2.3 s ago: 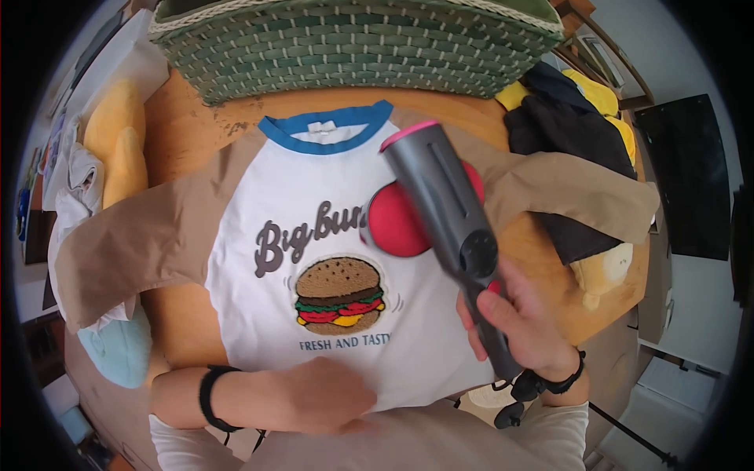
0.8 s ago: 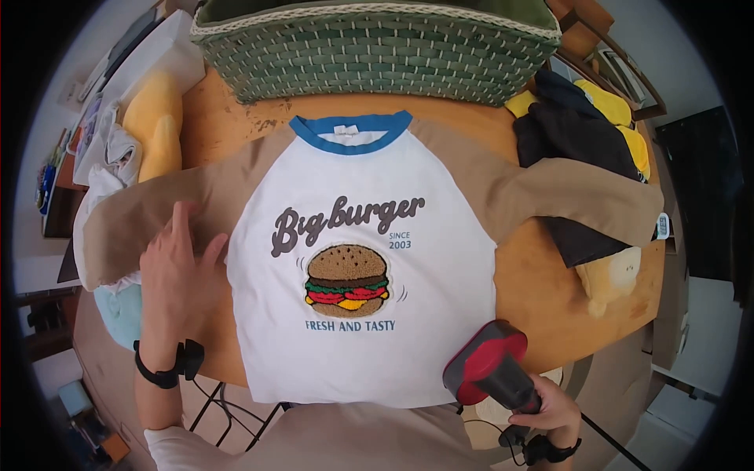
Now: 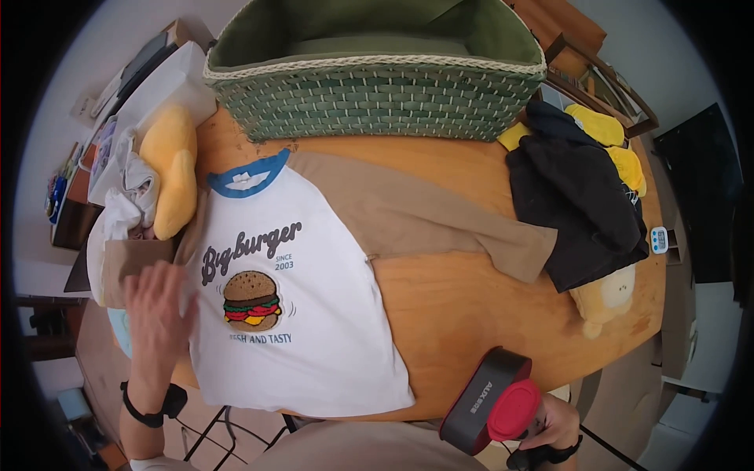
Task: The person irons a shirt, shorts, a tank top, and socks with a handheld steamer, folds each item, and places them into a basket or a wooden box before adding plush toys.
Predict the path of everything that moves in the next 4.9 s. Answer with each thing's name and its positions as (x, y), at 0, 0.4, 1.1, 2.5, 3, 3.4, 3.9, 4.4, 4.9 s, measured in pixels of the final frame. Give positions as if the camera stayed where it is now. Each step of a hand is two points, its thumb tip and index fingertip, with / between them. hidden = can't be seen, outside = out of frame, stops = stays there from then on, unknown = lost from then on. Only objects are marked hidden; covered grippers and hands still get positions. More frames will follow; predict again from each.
white burger-print shirt with tan sleeves: (271, 277) (281, 306) stops
gray and red handheld steamer: (501, 406) (474, 286) (331, 301) (544, 273) (303, 274) (320, 220) (509, 215) (515, 257) (510, 285)
left hand: (194, 300)/(188, 287) (321, 406)/(321, 392) (248, 356)/(207, 276) (245, 358)/(193, 280) stops
right hand: (513, 448)/(507, 422) (476, 391)/(479, 355) (379, 369)/(380, 333) (548, 338)/(552, 310) (339, 342)/(350, 308) (350, 287)/(363, 260) (519, 278)/(520, 257) (516, 338)/(522, 306) (525, 345)/(525, 325)

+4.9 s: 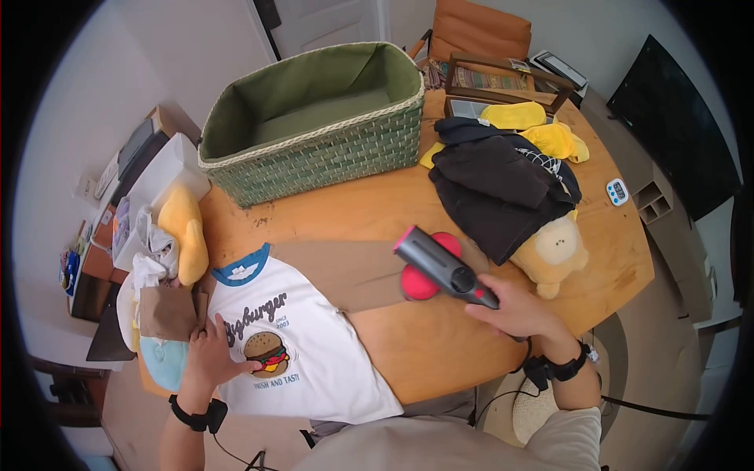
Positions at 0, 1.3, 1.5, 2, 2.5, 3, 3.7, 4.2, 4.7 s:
white burger-print shirt with tan sleeves: (283, 330) (250, 331) (304, 307) (365, 321) stops
gray and red handheld steamer: (441, 267) (586, 320) (597, 322) (608, 338) (474, 266) (374, 281) (274, 308) (220, 320) (373, 242)
left hand: (257, 372)/(211, 316) (428, 120)/(438, 146) (533, 89)/(526, 110) (460, 331)/(461, 307) (457, 400)/(474, 333) (352, 405)/(349, 371) (377, 408)/(389, 389) (372, 408)/(385, 389) (260, 344)/(247, 323)
right hand: (466, 312)/(469, 298) (578, 375)/(566, 343) (587, 375)/(577, 341) (594, 393)/(585, 358) (493, 359)/(488, 307) (411, 342)/(404, 309) (295, 341)/(296, 319) (244, 347)/(249, 327) (394, 283)/(394, 270)

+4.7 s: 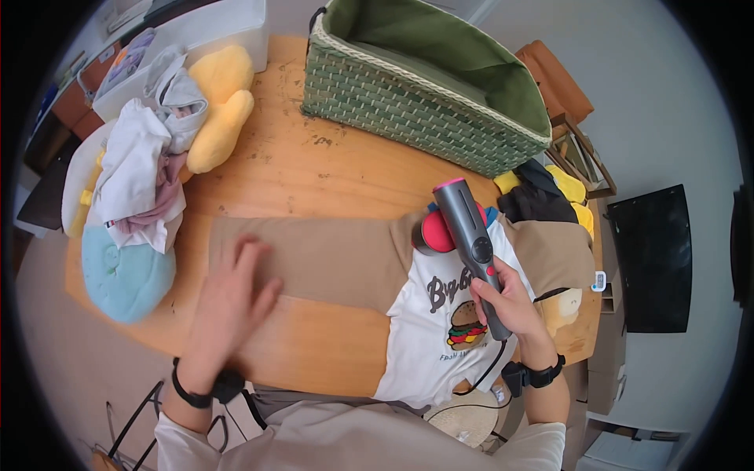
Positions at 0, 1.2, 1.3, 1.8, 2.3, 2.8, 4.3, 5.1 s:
white burger-print shirt with tan sleeves: (454, 300) (454, 300) (454, 300) (487, 315) (462, 292) (447, 273) (421, 300) (422, 304)
gray and red handheld steamer: (464, 235) (401, 207) (412, 197) (442, 305) (411, 318) (402, 409) (543, 346) (553, 316)
left hand: (281, 295)/(273, 262) (257, 306)/(222, 292) (256, 306)/(221, 293) (358, 255)/(354, 222) (388, 174)/(374, 169) (357, 158)/(346, 153) (276, 325)/(264, 324) (276, 324)/(263, 323)
right hand: (471, 284)/(468, 270) (416, 259)/(416, 251) (424, 253)/(422, 245) (449, 358)/(444, 338) (424, 374)/(424, 349) (422, 444)/(414, 416) (533, 370)/(528, 368) (550, 341)/(558, 333)

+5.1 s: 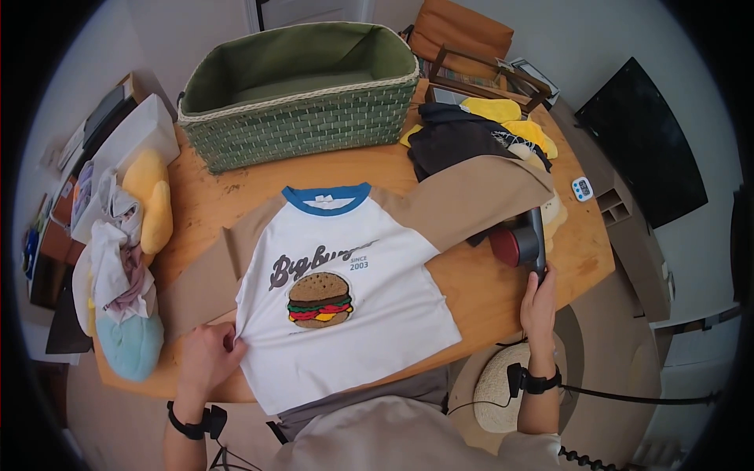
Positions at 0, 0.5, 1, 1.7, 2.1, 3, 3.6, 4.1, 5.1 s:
white burger-print shirt with tan sleeves: (332, 286) (327, 286) (325, 288) (315, 286) (328, 281) (341, 289) (324, 286) (325, 286) (316, 290)
gray and red handheld steamer: (527, 245) (517, 255) (515, 256) stops
left hand: (237, 345)/(228, 347) (237, 344)/(228, 347) (232, 335)/(228, 341) (180, 320)/(176, 310) (101, 261)/(101, 252) (234, 255)/(227, 245) (240, 259)/(235, 270) (237, 266)/(231, 270) (238, 267)/(234, 271)
right hand: (535, 274)/(544, 261) (525, 286)/(529, 279) (529, 287)/(534, 278) (424, 342)/(428, 333) (412, 365)/(422, 363) (426, 341)/(432, 333) (452, 254)/(454, 233) (532, 206)/(532, 172) (541, 172)/(532, 174)

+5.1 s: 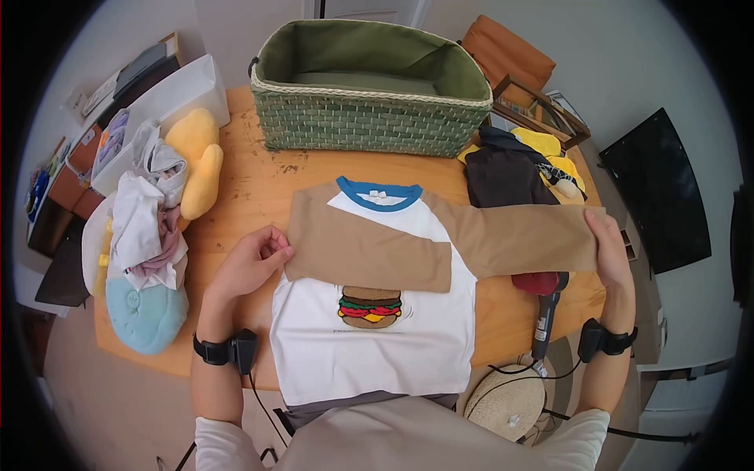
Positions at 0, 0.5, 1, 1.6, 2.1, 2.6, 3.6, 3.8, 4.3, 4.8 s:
white burger-print shirt with tan sleeves: (373, 285) (373, 290) (370, 284) (375, 287) (381, 287) (378, 287) (402, 287) (432, 295) (449, 287) (437, 278)
left hand: (291, 250)/(285, 253) (285, 237)/(282, 244) (286, 249)/(282, 245) (293, 234)/(288, 236) (294, 321)/(270, 326) (290, 384)/(285, 382) (309, 218)/(301, 230) (395, 196)/(379, 212) (417, 220)/(401, 202) (399, 191)/(395, 180)
right hand: (585, 212)/(575, 211) (331, 225)/(318, 230) (445, 289)/(444, 267) (448, 216)/(451, 204) (412, 387)/(409, 364) (387, 413)/(379, 385) (390, 392)/(399, 386) (455, 385)/(449, 389) (480, 375)/(490, 369) (428, 377)/(424, 368)

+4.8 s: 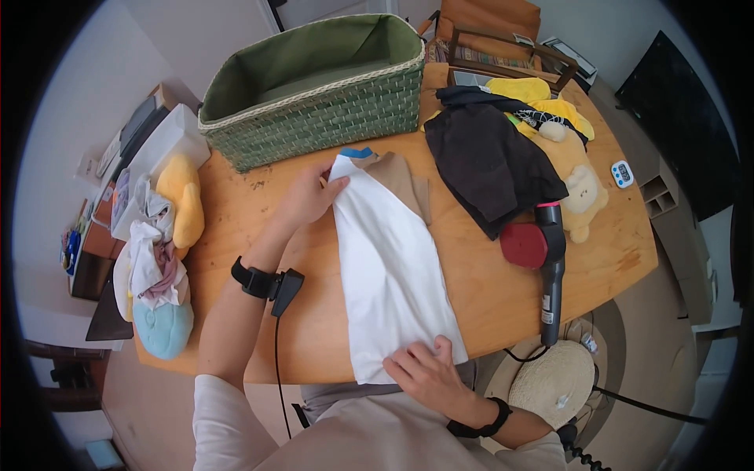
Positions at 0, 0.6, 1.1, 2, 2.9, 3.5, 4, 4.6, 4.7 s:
white burger-print shirt with tan sleeves: (391, 265) (377, 260) (375, 261) (372, 272) (375, 267) (376, 276) (376, 272) (369, 276) (369, 276)
left hand: (347, 182)/(345, 172) (355, 273)/(353, 263) (344, 299)/(352, 262) (336, 382)/(327, 371) (351, 220)/(351, 196) (381, 231)/(395, 195) (385, 387)/(412, 357) (352, 266)/(352, 222) (345, 240)/(344, 202)
right hand: (401, 372)/(393, 362) (381, 364)/(374, 343) (425, 352)/(430, 331) (401, 227)/(402, 208) (421, 241)/(422, 227) (405, 255)/(402, 241) (409, 254)/(403, 244) (399, 257)/(395, 230) (401, 250)/(399, 224)

